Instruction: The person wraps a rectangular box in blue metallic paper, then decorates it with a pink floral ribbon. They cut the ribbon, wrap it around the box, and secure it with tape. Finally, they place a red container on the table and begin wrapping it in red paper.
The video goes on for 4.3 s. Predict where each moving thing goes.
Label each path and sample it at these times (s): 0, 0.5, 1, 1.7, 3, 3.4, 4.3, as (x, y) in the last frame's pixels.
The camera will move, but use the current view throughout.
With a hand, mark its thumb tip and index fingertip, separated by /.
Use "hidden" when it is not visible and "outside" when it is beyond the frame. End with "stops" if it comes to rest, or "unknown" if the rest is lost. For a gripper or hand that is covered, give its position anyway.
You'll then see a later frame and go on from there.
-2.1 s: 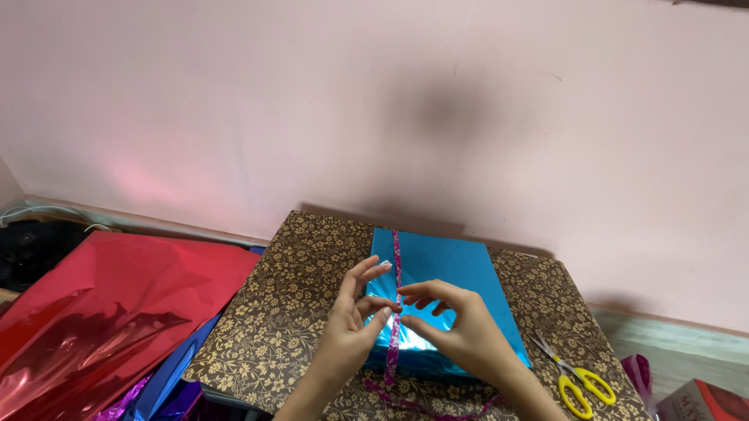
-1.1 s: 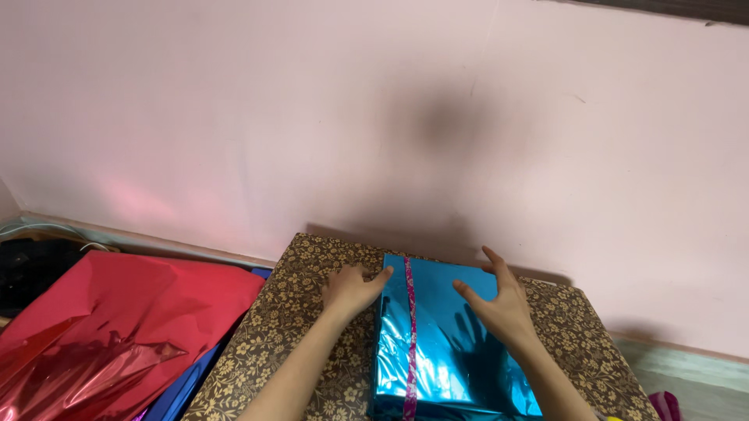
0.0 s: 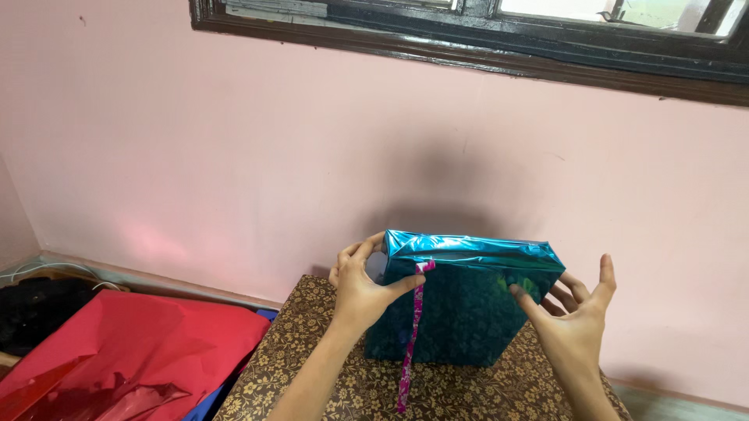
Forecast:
box wrapped in blue metallic paper: (459, 298) (461, 323) (463, 335) (476, 366) (438, 413) (440, 413) (448, 413)
long pink floral ribbon strip: (413, 333) (418, 354) (414, 342) (411, 386) outside outside outside
left hand: (424, 284)/(390, 238) (423, 294)/(390, 243) (429, 318)/(397, 258) (438, 375)/(413, 299) outside outside outside
right hand: (517, 289)/(614, 259) (439, 323)/(432, 251) (439, 276)/(435, 201) (424, 335)/(424, 251) outside/(412, 367) outside/(448, 419) outside/(442, 390)

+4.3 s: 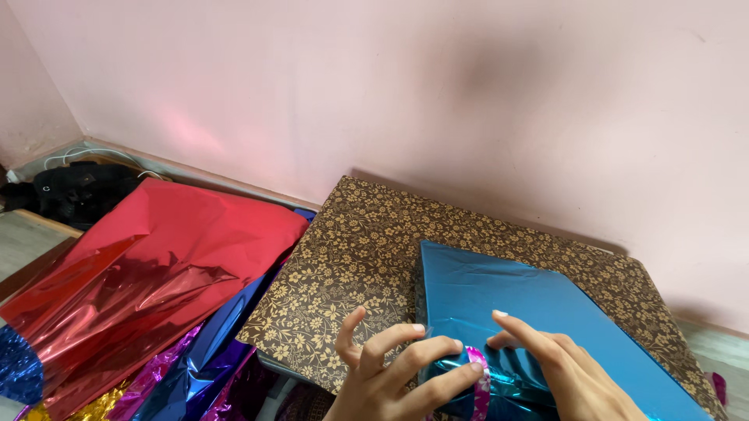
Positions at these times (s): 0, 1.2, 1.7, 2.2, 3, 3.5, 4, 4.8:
box wrapped in blue metallic paper: (532, 339) (542, 345) (531, 343) (528, 344) (536, 345) (537, 345) (549, 339) (547, 250)
long pink floral ribbon strip: (481, 384) (486, 391) (487, 396) (487, 401) (492, 404) (484, 400) (486, 390) (465, 245)
small piece of clear tape: (431, 329) (449, 330) (450, 339) (446, 344) (455, 350) (450, 355) (442, 324) hidden
left hand: (474, 398)/(474, 373) (468, 393)/(474, 373) (476, 404)/(479, 377) (474, 406)/(481, 380) outside/(484, 385) (474, 417)/(482, 392) (476, 409)/(488, 367) (482, 252)/(449, 209)
right hand: (498, 400)/(506, 313) (513, 409)/(518, 321) (515, 351)/(511, 354) (493, 360)/(489, 367) (499, 369)/(498, 367) (483, 363)/(496, 361) outside/(552, 326) (581, 219)/(570, 154)

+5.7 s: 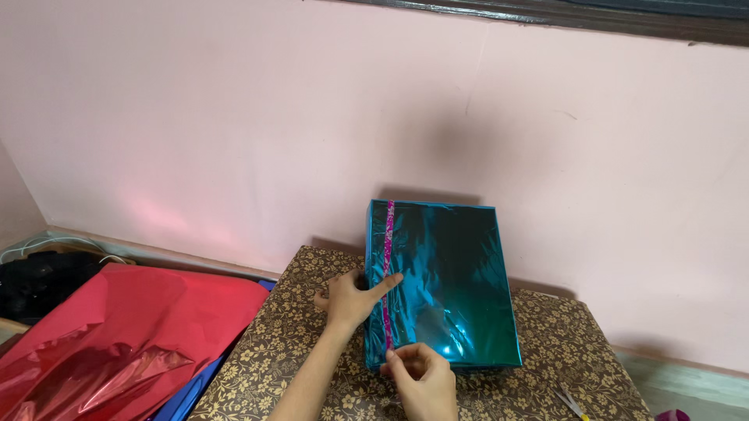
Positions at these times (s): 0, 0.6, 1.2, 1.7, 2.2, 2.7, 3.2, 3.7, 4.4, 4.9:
box wrapped in blue metallic paper: (439, 284) (434, 293) (432, 304) (432, 304) (432, 304) (432, 304) (432, 306) (446, 297) (487, 302) (472, 285)
long pink floral ribbon strip: (387, 281) (388, 291) (387, 304) (389, 305) (388, 305) (389, 304) (389, 306) (395, 293) (441, 278) (440, 253)
small piece of clear tape: hidden hidden hidden hidden (390, 303) (413, 307) (499, 323) hidden hidden (470, 258)
left hand: (402, 282)/(379, 290) (384, 274)/(355, 293) (390, 289)/(370, 277) (402, 371)/(405, 338) (400, 370)/(404, 339) (398, 368)/(404, 338) (397, 376)/(408, 338) (403, 354)/(413, 321) (433, 316)/(451, 282) (436, 289)/(448, 254)
right hand: (390, 353)/(394, 359) (400, 362)/(395, 369) (400, 362)/(393, 375) (441, 341)/(437, 339) (394, 303)/(399, 308) (416, 309)/(419, 312) (501, 324)/(501, 326) (521, 307)/(514, 309) (577, 259)/(570, 260) (484, 271)/(485, 251)

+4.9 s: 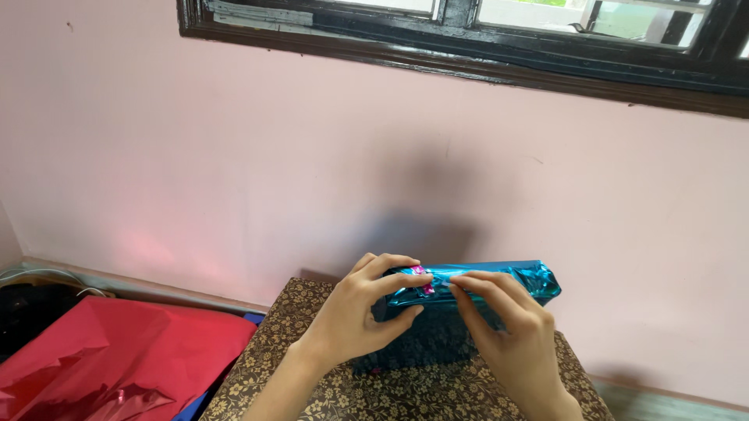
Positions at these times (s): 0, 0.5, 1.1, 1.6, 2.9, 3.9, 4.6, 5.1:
box wrapped in blue metallic paper: (451, 306) (445, 296) (443, 297) (443, 298) (446, 302) (442, 362) (428, 379) (428, 379)
long pink floral ribbon strip: (423, 278) (416, 271) (414, 268) (415, 270) (419, 276) (388, 352) (378, 371) (378, 371)
small piece of clear tape: (448, 283) (431, 282) hidden hidden hidden hidden hidden hidden
left hand: (419, 311)/(429, 279) (418, 308)/(428, 275) (420, 308)/(427, 276) (413, 305)/(425, 273) (415, 308)/(426, 259) (347, 392)/(374, 336) outside outside
right hand: (460, 294)/(461, 277) (440, 306)/(438, 278) (451, 314)/(433, 282) (446, 320)/(433, 289) (436, 319)/(421, 286) (536, 374)/(515, 367) outside outside

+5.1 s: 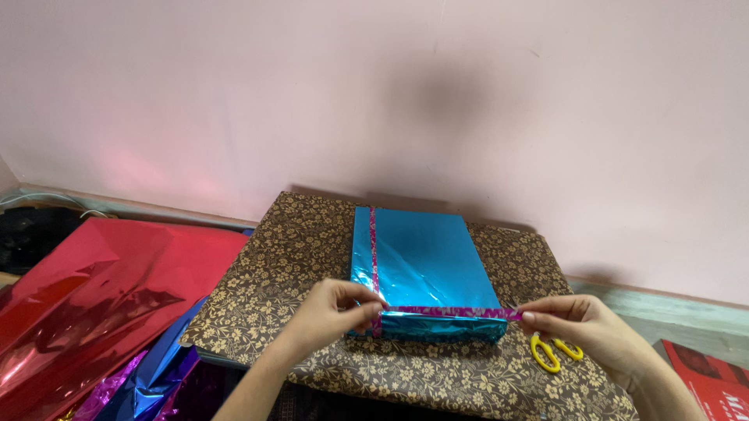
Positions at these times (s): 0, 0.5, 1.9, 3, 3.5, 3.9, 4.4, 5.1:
shorter pink floral ribbon strip: (451, 311) (423, 225) (414, 238) (415, 247) (419, 237) stops
left hand: (379, 310)/(382, 310) (354, 219)/(354, 223) (345, 237)/(347, 241) (348, 234)/(347, 250) (354, 226)/(342, 218) (496, 278)/(487, 265) (607, 370)/(588, 315) (619, 384)/(590, 317)
right hand: (526, 315)/(517, 313) (495, 228)/(493, 232) (478, 246)/(474, 253) (489, 257)/(475, 263) (544, 271)/(530, 276) (635, 340)/(627, 332) (614, 345)/(615, 351) (609, 331)/(606, 332)

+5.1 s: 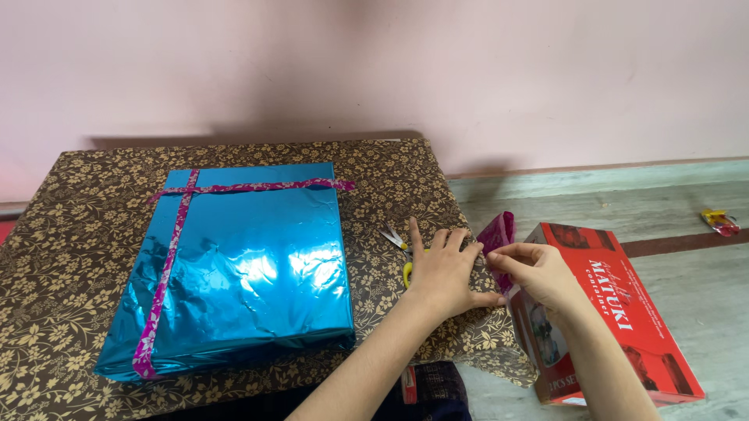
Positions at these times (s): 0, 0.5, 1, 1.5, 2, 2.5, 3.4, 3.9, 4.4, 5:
strip of clear tape: (486, 257) (490, 245) (464, 238) (431, 239) (414, 255) (467, 256) hidden hidden hidden hidden
left hand: (502, 310)/(474, 244) (505, 304)/(473, 230) (458, 250)/(450, 238) (428, 247)/(420, 235) (401, 250)/(408, 246) (458, 257)/(466, 251) (483, 271)/(481, 243) (484, 261)/(475, 241) (470, 275)/(479, 269) (500, 323)/(496, 282)
right hand: (491, 257)/(490, 256) (512, 240)/(497, 244) (484, 228)/(467, 229) (446, 242)/(436, 234) (496, 231)/(480, 215) (503, 282)/(502, 279) (498, 267)/(510, 239) (494, 262)/(512, 239) (494, 267)/(516, 241) (508, 299)/(530, 277)

